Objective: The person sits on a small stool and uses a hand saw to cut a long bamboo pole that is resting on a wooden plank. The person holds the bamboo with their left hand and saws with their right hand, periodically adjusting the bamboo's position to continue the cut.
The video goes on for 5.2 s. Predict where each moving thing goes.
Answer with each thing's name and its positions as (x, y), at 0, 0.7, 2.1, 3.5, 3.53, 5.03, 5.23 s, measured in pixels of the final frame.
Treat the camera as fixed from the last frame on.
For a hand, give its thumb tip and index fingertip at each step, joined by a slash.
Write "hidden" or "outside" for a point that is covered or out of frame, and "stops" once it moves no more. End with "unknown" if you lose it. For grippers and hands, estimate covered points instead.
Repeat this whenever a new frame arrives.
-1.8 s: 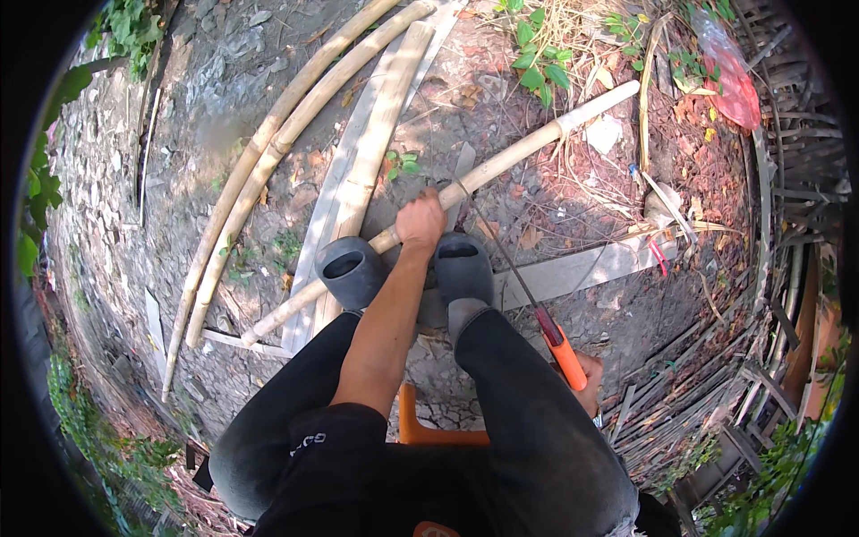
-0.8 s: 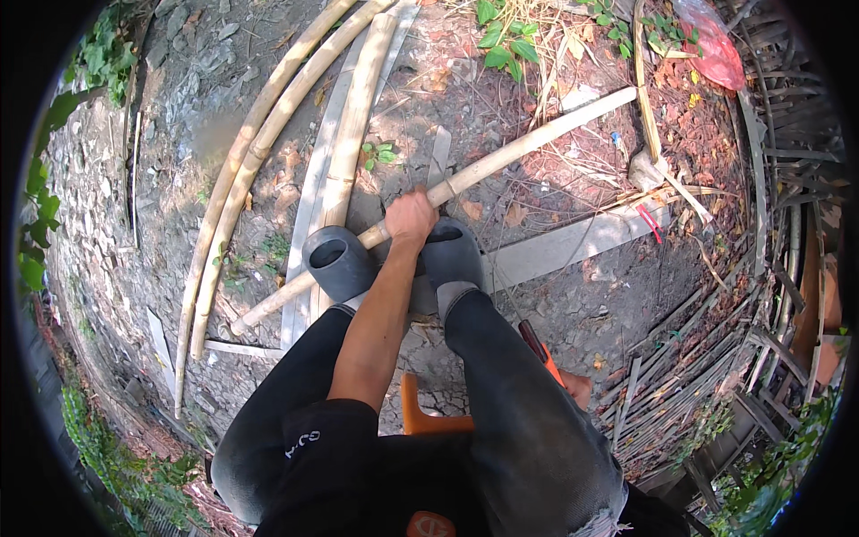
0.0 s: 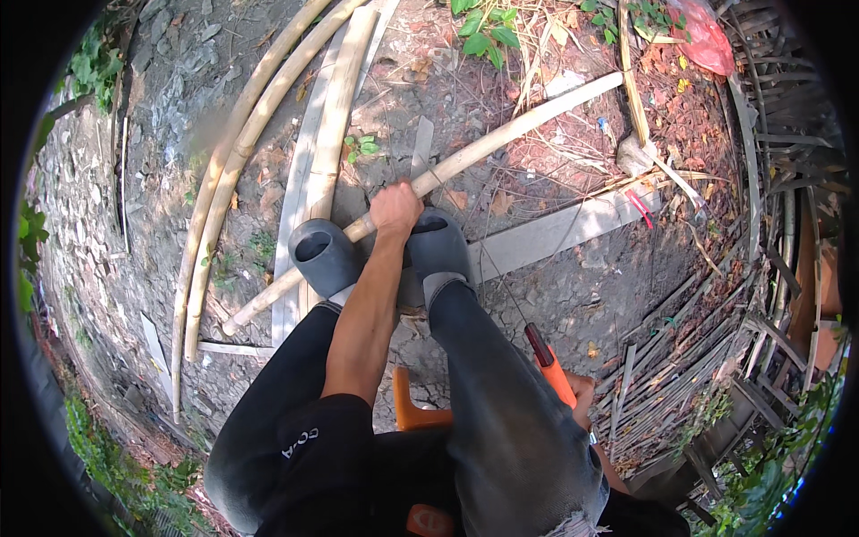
hand saw with orange handle: (526, 324) (524, 322) (465, 248) (466, 244) (462, 247) (573, 233) (554, 257)
right hand: (535, 373)/(540, 371) (532, 369)/(534, 369) (494, 324)/(494, 320) (494, 324)/(499, 323) (494, 319)/(498, 318) (600, 345)/(602, 346) (588, 331)/(592, 332)

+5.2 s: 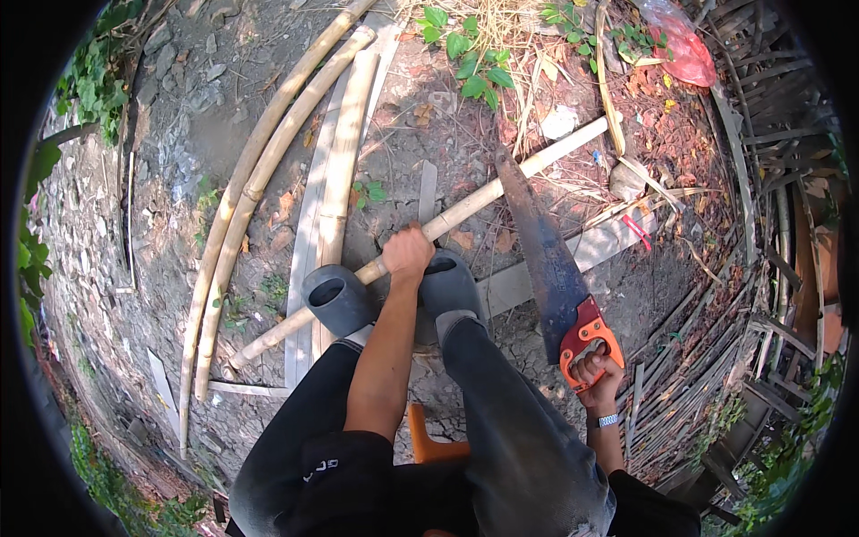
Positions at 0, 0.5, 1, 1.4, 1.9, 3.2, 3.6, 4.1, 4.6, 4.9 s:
bamboo pole: (436, 228) (430, 228) (434, 227) (420, 204) (396, 203) (413, 204) (427, 216) (430, 212) (429, 222) (427, 222)
hand saw with orange handle: (558, 286) (565, 308) (526, 305) (533, 284) (496, 272) (498, 287) (509, 299) (519, 334) (510, 322) (513, 280)
left hand: (416, 239)/(409, 236) (418, 239)/(409, 236) (430, 243)/(414, 236) (417, 223)/(403, 214) (400, 220)/(381, 214) (408, 223)/(392, 219) (426, 231)/(409, 223) (420, 228)/(411, 223) (423, 234)/(410, 231) (421, 236)/(409, 233)
right hand: (597, 353)/(601, 354) (609, 378)/(613, 380) (553, 381)/(553, 364) (551, 361)/(555, 358) (515, 329)/(528, 330) (521, 344)/(530, 345) (535, 361)/(541, 361) (532, 357)/(538, 356) (530, 372)/(537, 371) (550, 347)/(560, 338)

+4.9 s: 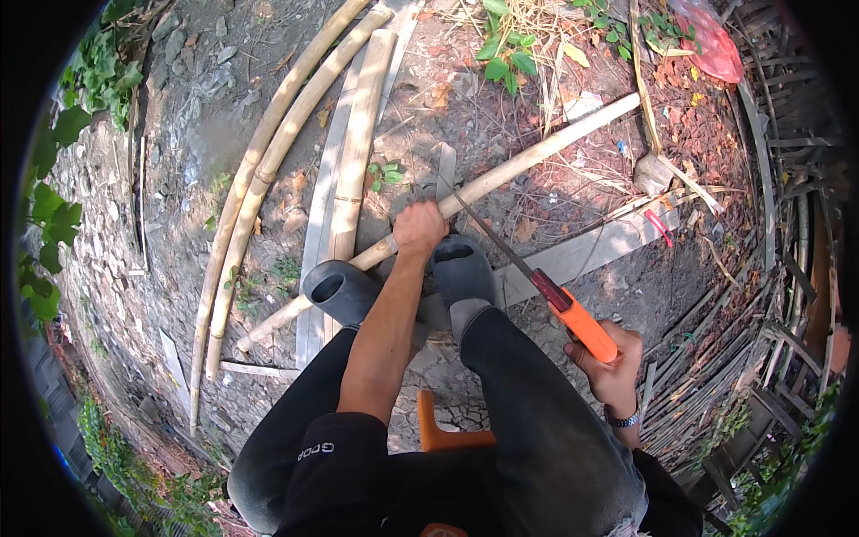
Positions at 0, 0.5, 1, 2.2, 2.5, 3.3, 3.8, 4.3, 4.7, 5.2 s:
bamboo pole: (450, 207) (442, 197) (447, 200) (453, 210) (437, 209) (434, 197) (438, 193) (431, 194) (435, 197) (443, 189)
hand saw with orange handle: (534, 275) (549, 199) (541, 278) (534, 311) (508, 288) (514, 277) (528, 277) (516, 290) (528, 267) (752, 151)
left hand: (442, 220)/(431, 217) (436, 209)/(423, 199) (439, 209)/(427, 203) (448, 225)/(432, 218) (433, 222)/(418, 216) (430, 208)/(418, 202) stops
right hand: (566, 348)/(577, 338) (591, 234)/(597, 151) (583, 354)/(592, 316) (550, 362)/(554, 359) (541, 369)/(553, 367) (542, 344)/(554, 341) (547, 323)/(552, 315) (533, 340)/(535, 333) (552, 325)/(560, 321) (765, 341)/(744, 333)

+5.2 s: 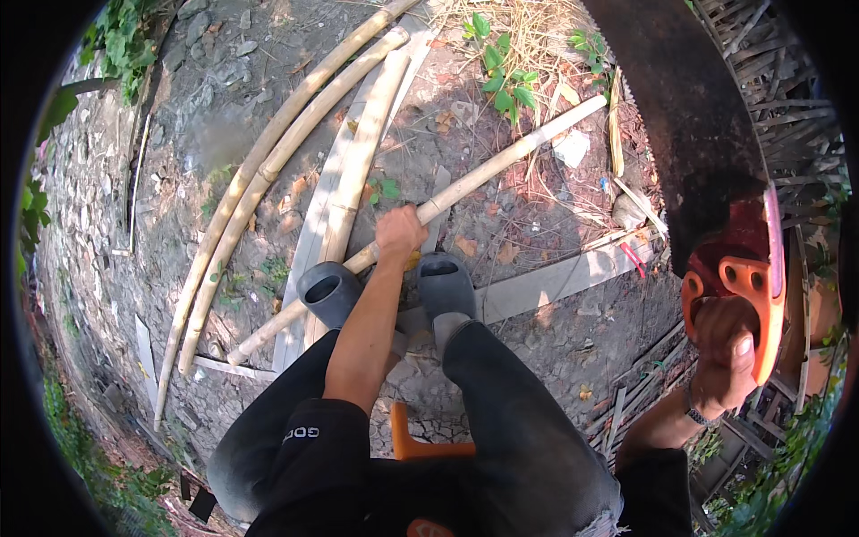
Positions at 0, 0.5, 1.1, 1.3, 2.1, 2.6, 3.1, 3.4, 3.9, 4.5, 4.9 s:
bamboo pole: (429, 211) (422, 213) (425, 210) (423, 216) (415, 206) (421, 207) (408, 211) (426, 210) (438, 214) (422, 210) (424, 210)
hand saw with orange handle: (709, 181) (506, 313) (531, 340) (504, 310) (568, 267) (539, 132) (568, 226) (571, 298) (789, 176) (524, 246) (476, 257)
left hand: (415, 227)/(405, 220) (417, 228)/(405, 220) (419, 229)/(409, 223) (413, 229)/(403, 222) (410, 221)/(397, 216) (422, 220)/(405, 211) (414, 238)/(398, 236) (408, 224)/(403, 226) (420, 225)/(411, 220) stops
right hand: (722, 331)/(705, 330) (528, 365)/(534, 366) (541, 389)/(545, 383) (522, 364)/(527, 359) (628, 342)/(636, 295) (583, 40)/(557, 2) (677, 255)/(655, 192) (625, 352)/(647, 302) (840, 278)/(815, 180) (541, 308)/(555, 280) (495, 309)/(501, 275)

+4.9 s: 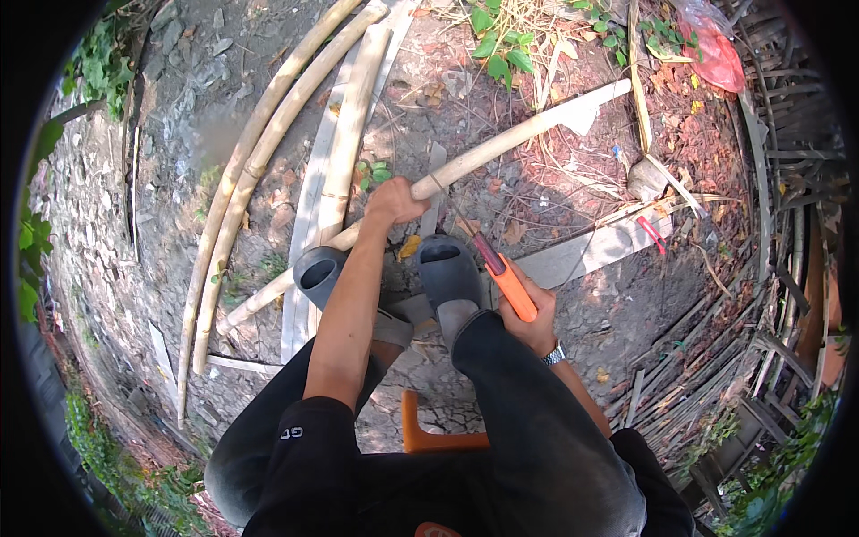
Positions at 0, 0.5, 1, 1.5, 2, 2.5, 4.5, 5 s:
bamboo pole: (425, 188) (436, 203) (442, 194) (439, 197) (440, 195) (439, 197) (433, 185) (423, 175)
hand saw with orange handle: (479, 239) (487, 257) (520, 302) (514, 300) (530, 326) (526, 319) (531, 309) (526, 289)
left hand: (424, 206)/(409, 197) (438, 220)/(424, 214) (435, 214)/(418, 205) (436, 214)/(420, 207) (435, 213)/(420, 205) (434, 215)/(420, 208) (422, 203)/(412, 196) (418, 196)/(405, 189)
right hand: (502, 296)/(508, 259) (509, 315)/(518, 275) (524, 345)/(537, 308) (504, 321)/(513, 284) (547, 368)/(558, 336) (541, 352)/(545, 317) (546, 358)/(554, 321) (553, 344)/(557, 308)

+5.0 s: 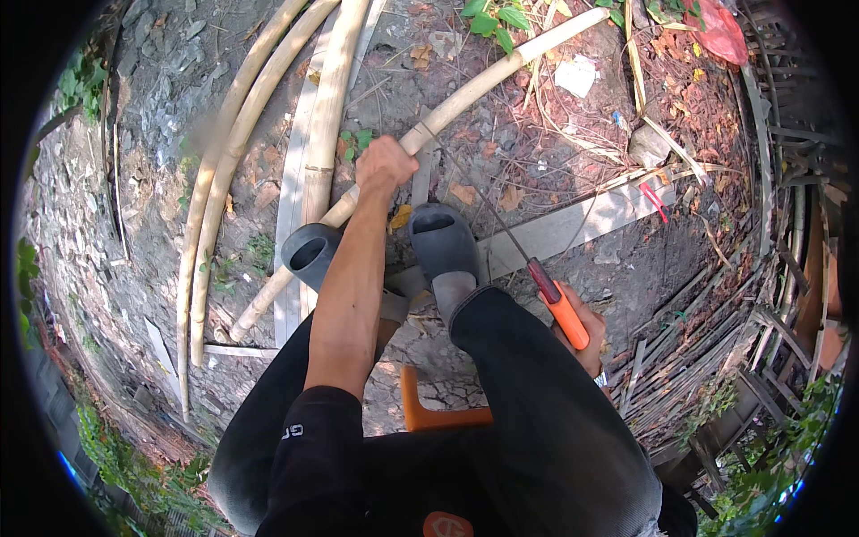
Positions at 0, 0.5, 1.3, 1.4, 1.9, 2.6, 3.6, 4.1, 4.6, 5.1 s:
bamboo pole: (415, 140) (426, 151) (424, 167) (422, 166) (429, 177) stops
hand saw with orange handle: (528, 259) (498, 224) (501, 244) (503, 245) (510, 258) (513, 257) (523, 254) (548, 305) (525, 281) (495, 254)
left hand: (410, 162)/(396, 155) (418, 169)/(406, 165) (410, 180)/(398, 180) (411, 182)/(398, 180) (423, 196)/(405, 191) (418, 182)/(405, 179) (419, 192)/(407, 188) stops
right hand: (557, 318)/(561, 280) (532, 287)/(531, 243) (530, 306)/(538, 262) (532, 307)/(537, 263) (536, 322)/(542, 278) (545, 319)/(550, 280) (564, 325)/(565, 284) (570, 356)/(573, 323) (549, 337)/(549, 304) (529, 330)/(525, 294)

